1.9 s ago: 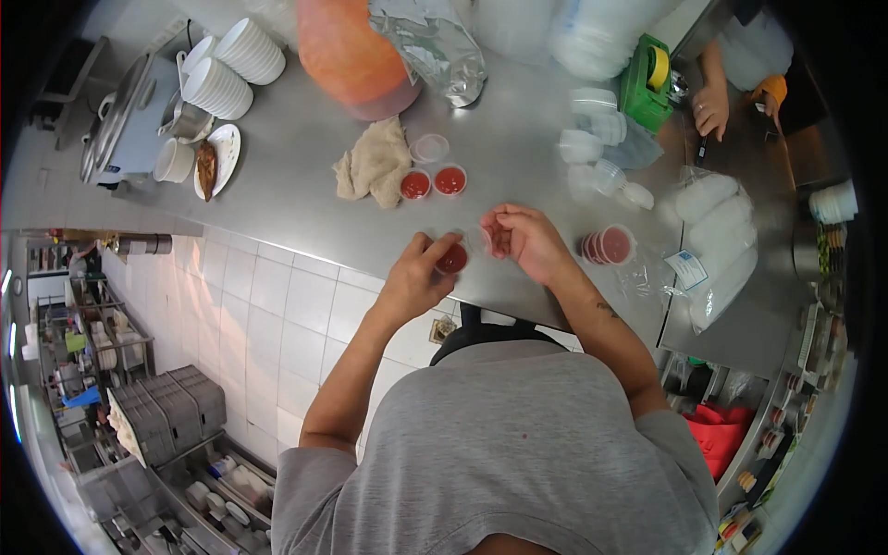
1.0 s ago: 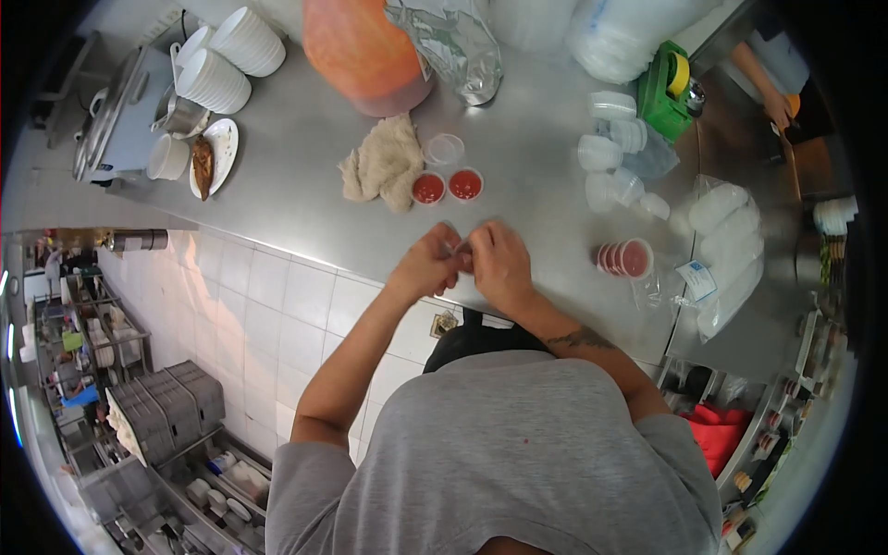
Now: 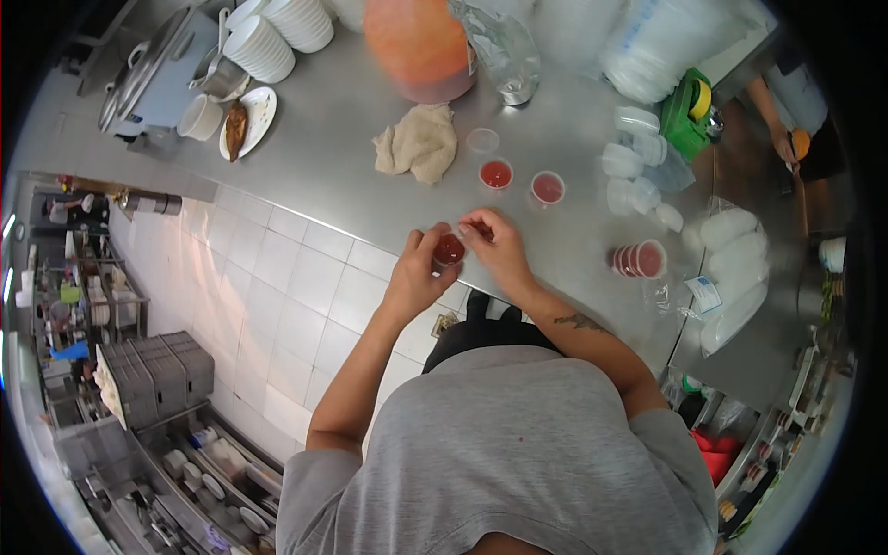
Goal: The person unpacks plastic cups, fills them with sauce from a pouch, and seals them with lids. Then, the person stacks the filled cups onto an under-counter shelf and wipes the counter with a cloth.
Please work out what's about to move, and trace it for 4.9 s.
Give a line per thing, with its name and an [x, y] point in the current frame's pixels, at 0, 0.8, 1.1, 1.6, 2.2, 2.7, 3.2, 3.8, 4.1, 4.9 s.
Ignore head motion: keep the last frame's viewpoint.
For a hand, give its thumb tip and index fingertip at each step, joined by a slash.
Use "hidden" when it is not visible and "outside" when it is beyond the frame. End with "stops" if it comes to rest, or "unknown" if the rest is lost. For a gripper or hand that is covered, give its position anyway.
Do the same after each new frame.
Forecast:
small plastic cup of red sauce: [547, 190] [547, 190] [547, 190] [547, 190] [547, 190] [547, 190] [546, 194] [544, 200] [544, 202] [652, 259]
small plastic cup of red sauce: [448, 250] [440, 245] [495, 221] [549, 185] [549, 185] [549, 185] [549, 185] [549, 185] [549, 198] [664, 259]
small plastic cup of red sauce: [495, 175] [495, 175] [495, 175] [477, 202] [475, 243] [476, 246] [475, 248] [555, 177] [555, 190] [676, 257]
clear round plastic lid: [462, 233] [439, 242] [495, 218] [550, 182] [550, 182] [550, 182] [550, 182] hidden hidden hidden
clear round plastic lid: [481, 140] [481, 140] [481, 140] [481, 140] [513, 235] [471, 235] [477, 233] [552, 169] [553, 180] [679, 258]
beige cloth: [418, 143] [418, 143] [418, 143] [418, 143] [418, 143] [418, 143] [418, 143] [418, 143] [402, 136] [380, 159]
left hand: [455, 268]/[447, 229] [449, 246]/[436, 237] [465, 220]/[447, 203] [485, 216]/[472, 190] [468, 259]/[482, 222] [471, 264]/[473, 224] [479, 243]/[475, 234] [554, 169]/[546, 162] [482, 138]/[468, 110] [371, 182]/[384, 158]
right hand: [465, 227]/[463, 223] [454, 241]/[457, 236] [513, 212]/[512, 207] [577, 181]/[577, 180] [536, 219]/[539, 224] [495, 228]/[498, 224] [486, 238]/[487, 235] [532, 215]/[581, 194] [527, 201]/[570, 172] [641, 256]/[702, 251]

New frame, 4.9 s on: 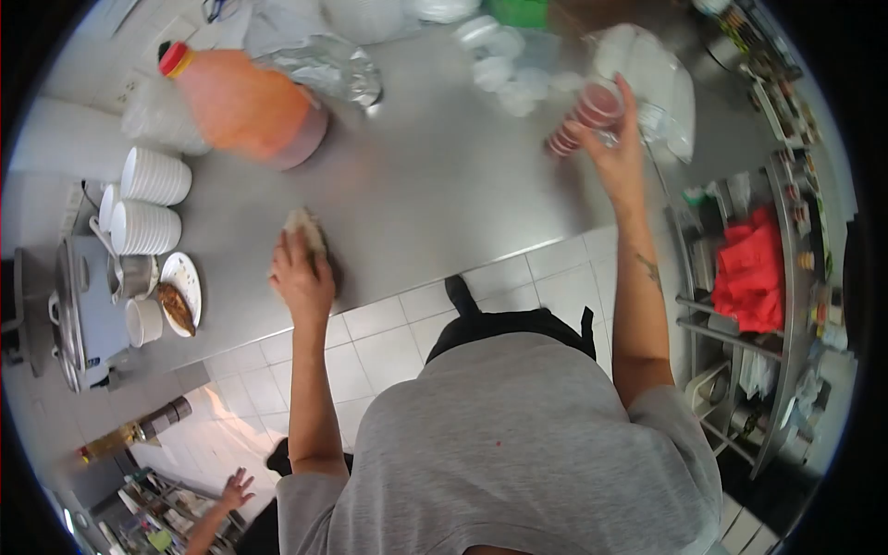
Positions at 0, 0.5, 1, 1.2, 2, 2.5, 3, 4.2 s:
clear round plastic lid: [602, 101] [638, 120] hidden hidden hidden hidden hidden hidden
beige cloth: [304, 236] [323, 257] stops
left hand: [311, 259]/[305, 231] [639, 352]/[627, 347] [704, 288]/[702, 279] [722, 225]/[719, 217] [685, 132]/[677, 129] [703, 142]/[688, 138] [716, 166]/[711, 165] [754, 249]/[762, 239]
right hand: [572, 127]/[615, 81] [689, 312]/[699, 292] [773, 366]/[774, 362] [795, 343]/[796, 339] [797, 312]/[801, 309] stops

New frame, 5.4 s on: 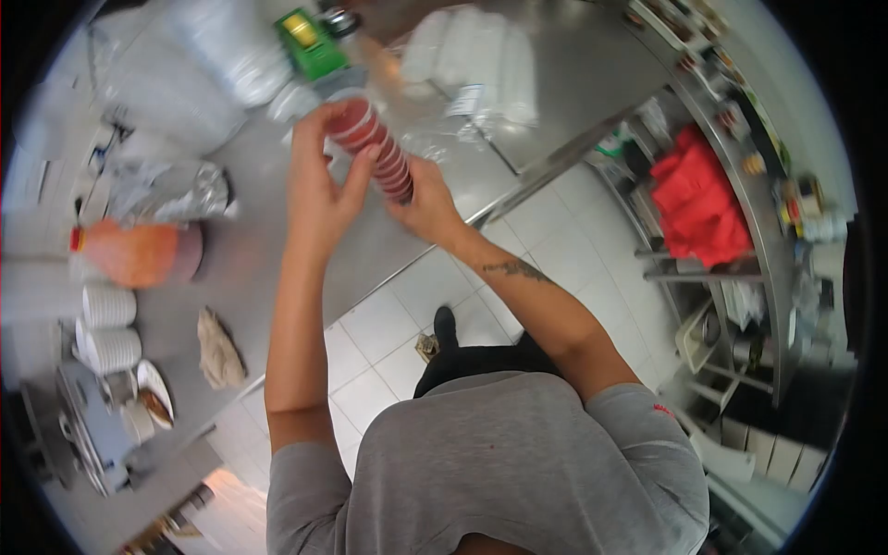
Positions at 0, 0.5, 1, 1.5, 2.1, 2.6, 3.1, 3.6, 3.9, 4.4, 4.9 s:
stack of lidded red sauce cups: [384, 162] [626, 224] [635, 135] [620, 104] hidden hidden hidden [606, 104] hidden hidden hidden
small plastic cup of red sauce: [352, 122] [631, 178] [632, 106] hidden hidden hidden hidden hidden hidden hidden hidden
stack of lidded red sauce cups: [641, 94] [641, 94] [641, 94] [641, 94] [641, 94] [641, 94] [630, 95] hidden hidden hidden [610, 104]
left hand: [375, 146]/[335, 104] [633, 196]/[629, 169] [637, 113]/[626, 104] [607, 87]/[597, 79] [619, 89]/[608, 79] [623, 96]/[612, 87] [622, 108]/[616, 99] [620, 139]/[622, 129] [624, 144]/[627, 135] [632, 150]/[634, 143] [641, 108]/[632, 97]
right hand: [393, 201]/[398, 154] [615, 265]/[637, 230] [634, 174]/[645, 147] [615, 114]/[628, 96] [603, 98]/[609, 89] [623, 112]/[640, 102] [614, 104]/[630, 98] [599, 115]/[612, 104] [617, 108]/[616, 103] [593, 90]/[588, 96] [616, 104]/[614, 111]

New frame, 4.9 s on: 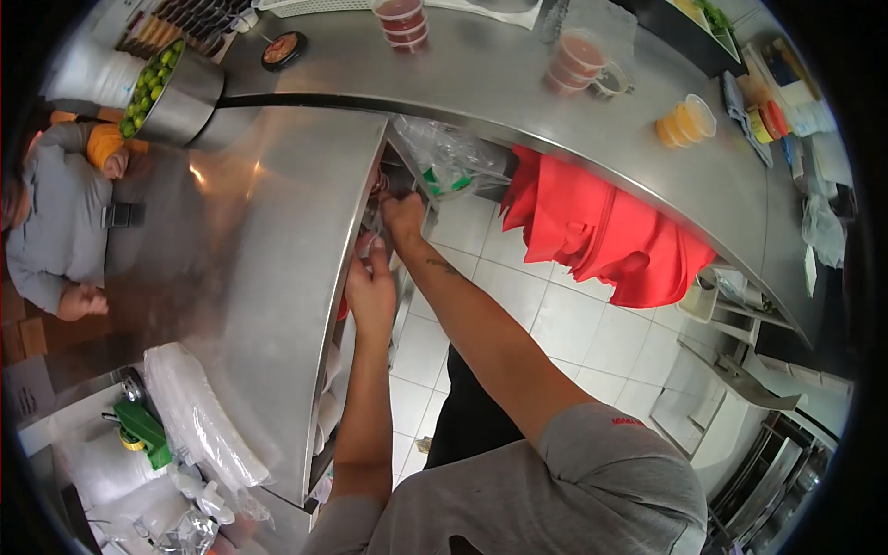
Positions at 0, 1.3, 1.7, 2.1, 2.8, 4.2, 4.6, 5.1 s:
stack of lidded red sauce cups: [377, 194] [426, 204] [501, 153] outside [498, 12] stops
left hand: [381, 243]/[360, 227] [417, 185]/[388, 171] [547, 152]/[457, 64] outside [457, 448]/[447, 451] [376, 553]/[344, 546] [402, 487]/[385, 461] [412, 466]/[403, 444]
right hand: [381, 194]/[391, 198] [466, 252]/[472, 223] [506, 221]/[538, 173] [483, 82]/[530, 34] [538, 334]/[529, 321] [368, 503]/[355, 490] [385, 209]/[388, 178] [377, 208]/[367, 188]

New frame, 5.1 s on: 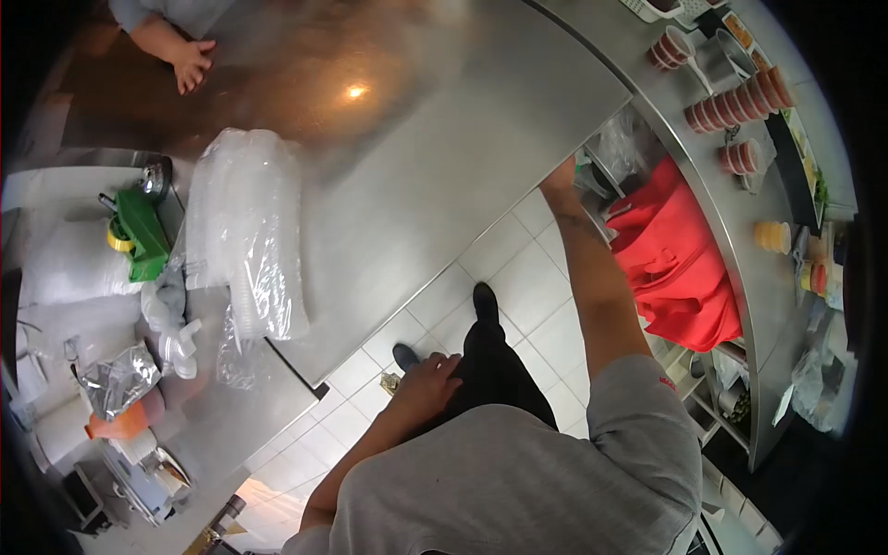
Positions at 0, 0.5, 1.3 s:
left hand: [458, 384]/[459, 358] [405, 425]/[404, 406] [252, 432]/[226, 419]
right hand: [532, 144]/[536, 123] [474, 240]/[473, 223] [183, 431]/[176, 417]

